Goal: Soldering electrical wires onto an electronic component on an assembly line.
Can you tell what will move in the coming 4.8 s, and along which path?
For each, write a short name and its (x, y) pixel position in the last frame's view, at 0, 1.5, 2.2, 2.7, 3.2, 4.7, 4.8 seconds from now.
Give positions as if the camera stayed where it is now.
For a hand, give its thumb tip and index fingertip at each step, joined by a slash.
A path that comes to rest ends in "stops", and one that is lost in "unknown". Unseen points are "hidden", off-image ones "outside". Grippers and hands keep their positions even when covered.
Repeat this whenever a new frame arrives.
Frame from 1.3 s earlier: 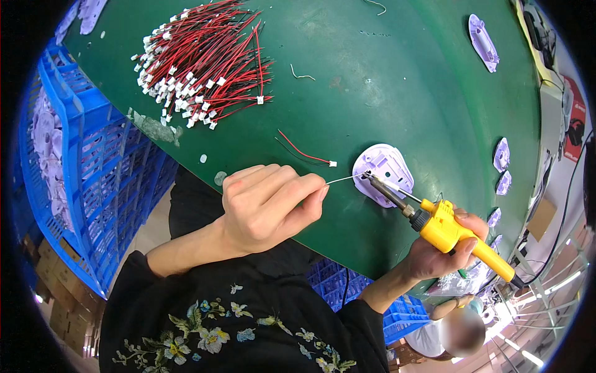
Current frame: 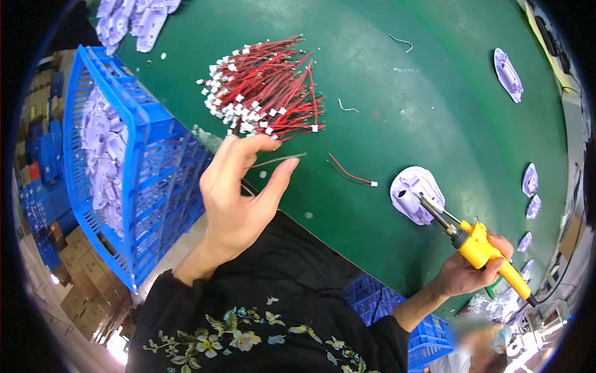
yellow soldering iron: (478, 247) (454, 238) (462, 236) (458, 228) (461, 226) (479, 227) (479, 227)
silver solder wire: (279, 159) (337, 197) (348, 180) (349, 193) (358, 188) (367, 186) (369, 188)
lavender mouse shell: (417, 195) (417, 195) (417, 195) (417, 195) (417, 195) (413, 164) (413, 164)
red and black wire with white connector: hidden (346, 199) (349, 174) (355, 178) (360, 172) (371, 168) (373, 169)
left hand: (286, 162)/(271, 143) (317, 200)/(320, 193) (333, 183)/(331, 175) (338, 183)/(337, 181) (344, 179)/(344, 177) (354, 172)/(357, 166) (355, 172)/(358, 166)
right hand: (502, 265)/(491, 239) (482, 255)/(473, 226) (490, 253)/(479, 225) (490, 246)/(477, 218) (490, 241)/(478, 216) (507, 245)/(494, 218) (507, 245)/(494, 219)

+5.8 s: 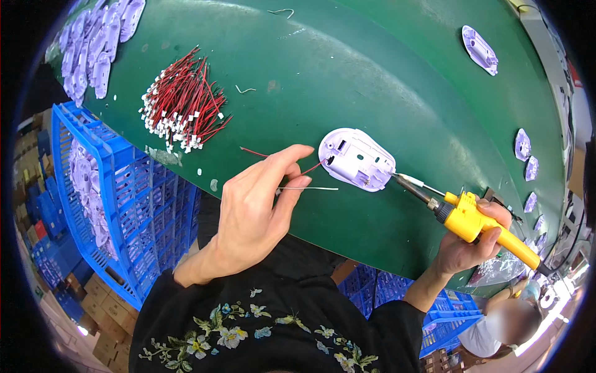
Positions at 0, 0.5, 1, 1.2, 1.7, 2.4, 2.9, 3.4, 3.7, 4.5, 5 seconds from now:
yellow soldering iron: (468, 219) (461, 226) (453, 231) (451, 227) (446, 218) (443, 217) (440, 218) stops
silver solder wire: (317, 188) (313, 200) (326, 216) (344, 224) (346, 220) (346, 218) stops
lavender mouse shell: (357, 159) (348, 168) stops
red and black wire with white connector: (309, 170) (309, 170) (309, 186) hidden hidden hidden hidden hidden hidden hidden hidden
left hand: (299, 180)/(304, 163) (285, 191)/(297, 174) (301, 205)/(306, 196) (322, 211)/(325, 204) (327, 200)/(330, 194) stops
right hand: (498, 232)/(484, 206) (492, 243)/(477, 217) (487, 243)/(469, 217) (484, 236)/(465, 212) (479, 221)/(460, 204) (477, 220)/(457, 202) (474, 220)/(454, 202) (473, 222)/(453, 204) stops

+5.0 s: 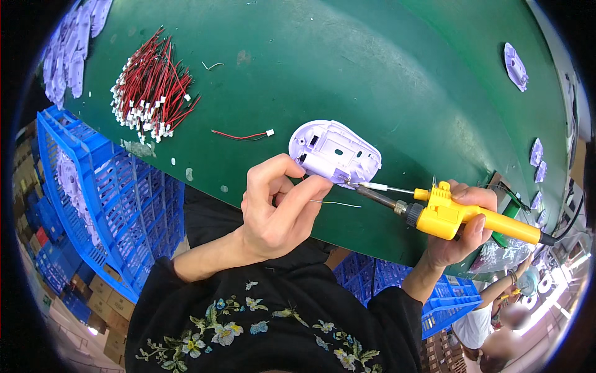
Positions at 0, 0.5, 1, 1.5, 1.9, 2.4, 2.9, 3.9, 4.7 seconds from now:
yellow soldering iron: (443, 214) (452, 212) (468, 209) (467, 177) (484, 172) (488, 179) (483, 190) (442, 158) (444, 163)
silver solder wire: (338, 203) (340, 203) (305, 206) (99, 209) (137, 242) (300, 68) (296, 92) (287, 143) (239, 139)
lavender mouse shell: (334, 154) (335, 154) (328, 156) (87, 172) hidden hidden hidden hidden hidden
lavender mouse shell: hidden hidden hidden outside outside outside (341, 93) (299, 106) (299, 106)
left hand: (312, 184)/(316, 181) (312, 184)/(317, 182) (294, 192)/(289, 182) (85, 202)/(74, 198) (57, 262)/(54, 262) outside (304, 102)/(327, 87) (264, 149)/(263, 143) (220, 146)/(224, 132)
right hand: (483, 223)/(460, 197) (492, 220)/(469, 196) (505, 223)/(481, 194) (501, 189)/(473, 161) (506, 181)/(496, 157) (506, 199)/(498, 175) (503, 220)/(495, 185) (472, 168)/(453, 143) (472, 167)/(454, 147)

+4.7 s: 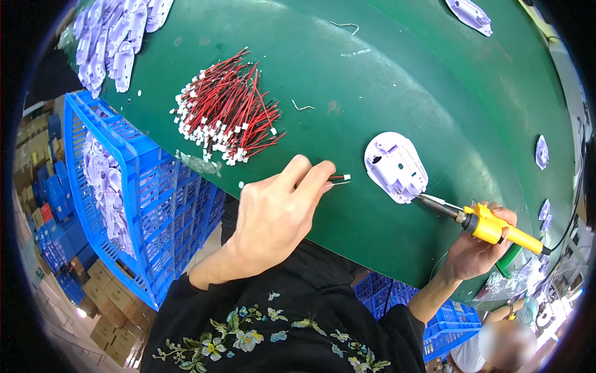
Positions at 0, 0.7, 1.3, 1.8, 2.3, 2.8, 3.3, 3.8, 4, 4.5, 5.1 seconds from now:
silver solder wire: (339, 184) (333, 199) (370, 215) (377, 212) (382, 206) stops
red and black wire with white connector: (336, 177) (333, 198) (373, 200) (380, 197) (375, 195) (377, 196) stops
left hand: (317, 185)/(327, 174) (314, 200)/(314, 194) (355, 200)/(362, 194) (364, 199)/(368, 193) (364, 198)/(367, 190) (365, 200)/(368, 192) (367, 199)/(370, 192) (366, 198)/(369, 190) stops

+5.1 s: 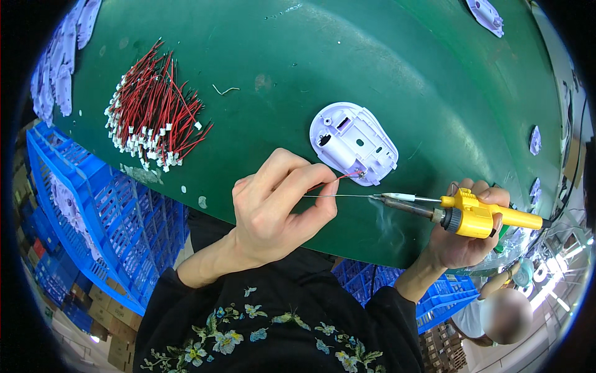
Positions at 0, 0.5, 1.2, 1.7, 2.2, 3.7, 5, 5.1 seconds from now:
yellow soldering iron: (475, 214) (472, 213) (464, 203) (463, 204) (460, 206) stops
right hand: (499, 221)/(483, 199) (500, 218)/(482, 194) (492, 208)/(478, 185) (489, 211)/(475, 188) (489, 214)/(475, 191) (487, 219)/(475, 192) stops

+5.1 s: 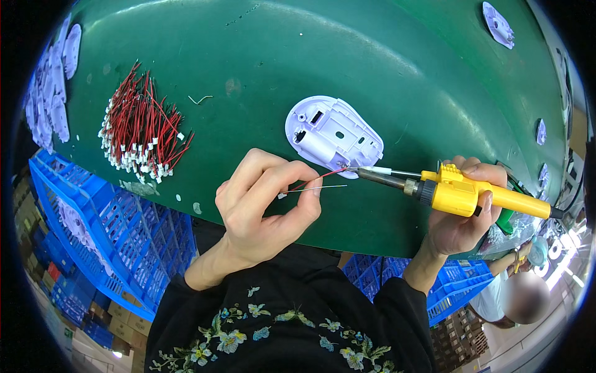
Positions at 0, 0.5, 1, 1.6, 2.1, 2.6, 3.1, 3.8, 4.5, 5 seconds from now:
yellow soldering iron: (454, 192) (449, 191) (460, 192) (462, 192) (492, 188) (452, 138) (444, 141) (464, 154) (447, 156) (433, 138)
silver solder wire: (326, 186) (324, 187) (325, 186) (324, 186) (306, 175) (282, 145) (279, 144) (278, 141) (275, 142) (273, 142)
lavender mouse shell: (334, 136) (334, 136) (334, 136) (334, 136) (327, 142) (297, 143) (282, 142) stops
red and black wire with white connector: (319, 177) (318, 178) (318, 177) (319, 177) (304, 166) (273, 135) (274, 131) (272, 130) stops
left hand: (308, 182)/(308, 173) (307, 182)/(307, 172) (306, 182)/(307, 171) (306, 182)/(307, 172) (291, 173)/(285, 165) (274, 146)/(262, 141) (273, 143)/(261, 138) (267, 142)/(258, 136) stops
right hand: (486, 200)/(472, 173) (484, 199)/(470, 171) (491, 200)/(476, 173) (493, 199)/(478, 173) (517, 199)/(499, 167) (485, 152)/(460, 120) (479, 155)/(453, 122) (498, 174)/(474, 139) (484, 172)/(459, 137) (468, 152)/(443, 119)

